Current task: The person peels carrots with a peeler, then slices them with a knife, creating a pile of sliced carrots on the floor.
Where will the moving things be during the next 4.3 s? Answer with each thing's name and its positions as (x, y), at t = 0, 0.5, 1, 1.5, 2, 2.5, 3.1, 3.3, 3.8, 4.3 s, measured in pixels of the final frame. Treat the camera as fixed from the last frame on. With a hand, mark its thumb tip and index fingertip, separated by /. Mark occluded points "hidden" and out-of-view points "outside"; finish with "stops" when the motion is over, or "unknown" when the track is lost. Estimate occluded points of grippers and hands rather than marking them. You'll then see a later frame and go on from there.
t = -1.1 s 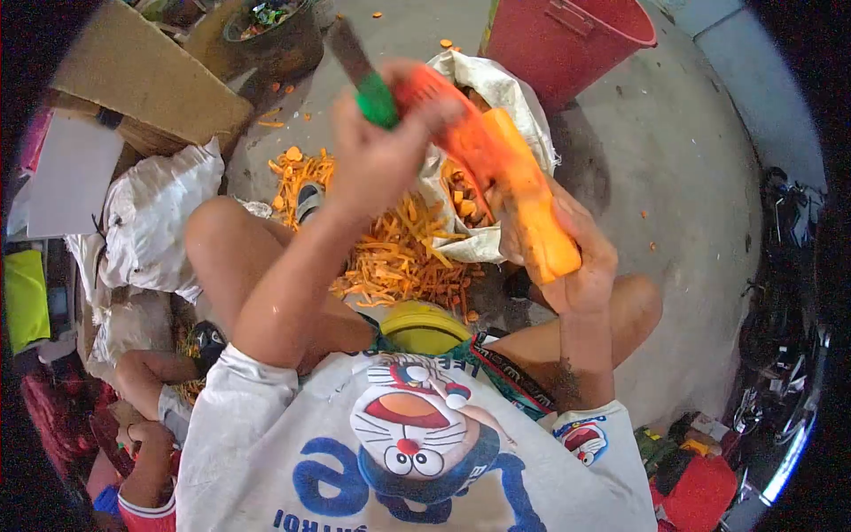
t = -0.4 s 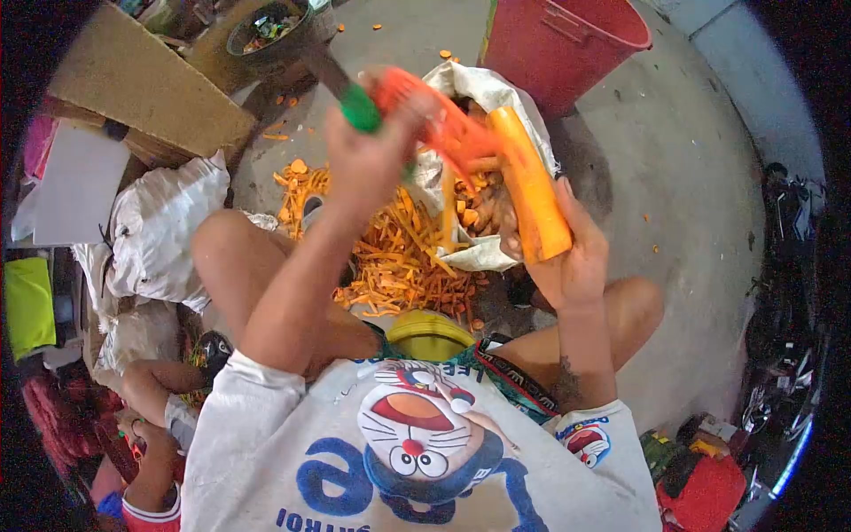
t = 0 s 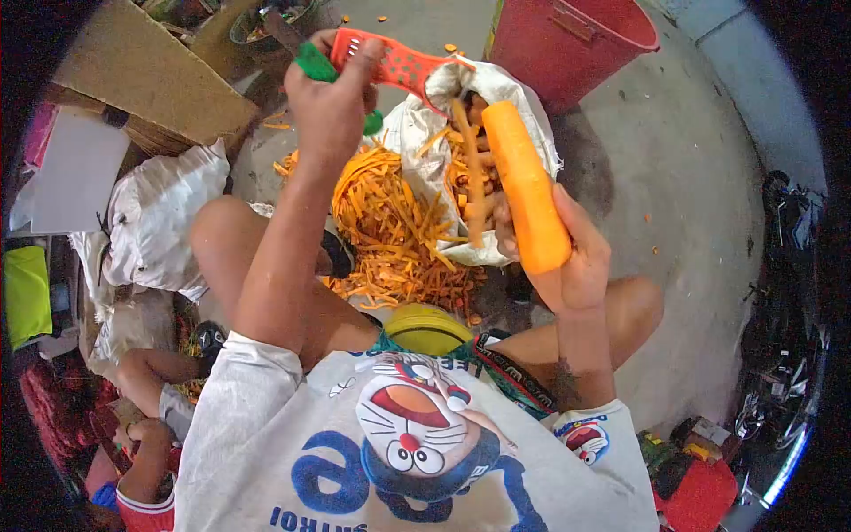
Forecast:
orange plastic peeler: (399, 64) (377, 57) (479, 170) (435, 221) (406, 216) (397, 118) (353, 74) (350, 69) (416, 63) (434, 100)
green-handled knife: (311, 59) (301, 60) (493, 183) (462, 156) (447, 138) (403, 53) (364, 51) (358, 44) (391, 24) (434, 64)
thick peeled carrot: (527, 189) (477, 198) (520, 186) (501, 196) (526, 189) outside hidden hidden hidden hidden
long unpeeled carrot: hidden hidden hidden hidden hidden hidden hidden (491, 198) (562, 128) (581, 141)
left hand: (377, 47)/(369, 46) (360, 38)/(351, 45) (464, 197)/(454, 176) (439, 176)/(430, 163) (427, 162)/(419, 155) (378, 77)/(374, 65) (343, 73)/(341, 61) (339, 67)/(335, 56) (409, 40)/(396, 30) (420, 82)/(415, 69)
right hand: (564, 188)/(513, 171) (528, 233)/(482, 184) (521, 184)/(514, 183) (507, 201)/(507, 198) (553, 160)/(523, 167) (528, 96)/(514, 99) (483, 166)/(478, 142) (492, 168)/(481, 141) (585, 86)/(554, 91) (629, 161)/(614, 151)

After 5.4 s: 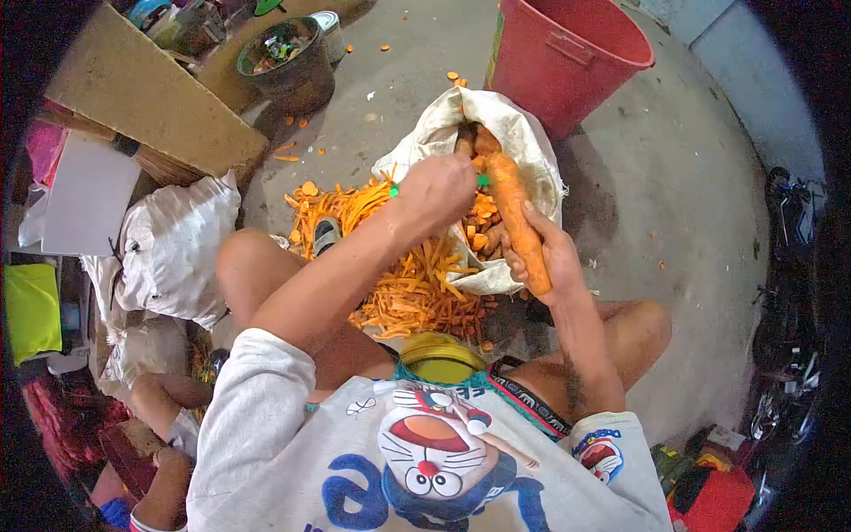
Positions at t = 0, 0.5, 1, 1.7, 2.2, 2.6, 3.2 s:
green-handled knife: (480, 181) (495, 202) (485, 190) (457, 167) (433, 157) (490, 193) (443, 157)
long unpeeled carrot: (517, 222) (523, 234) (514, 225) (498, 206) (493, 216) (525, 219) (506, 203)
left hand: (461, 184)/(451, 177) (469, 205)/(459, 198) (460, 191)/(453, 183) (443, 173)/(434, 166) (420, 170)/(411, 164) (467, 207)/(458, 190) (419, 173)/(416, 172)
right hand: (532, 202)/(508, 216) (529, 213)/(511, 224) (511, 226)/(506, 224) (503, 227)/(496, 218) (498, 237)/(507, 218) (543, 208)/(510, 206) (529, 202)/(488, 201)

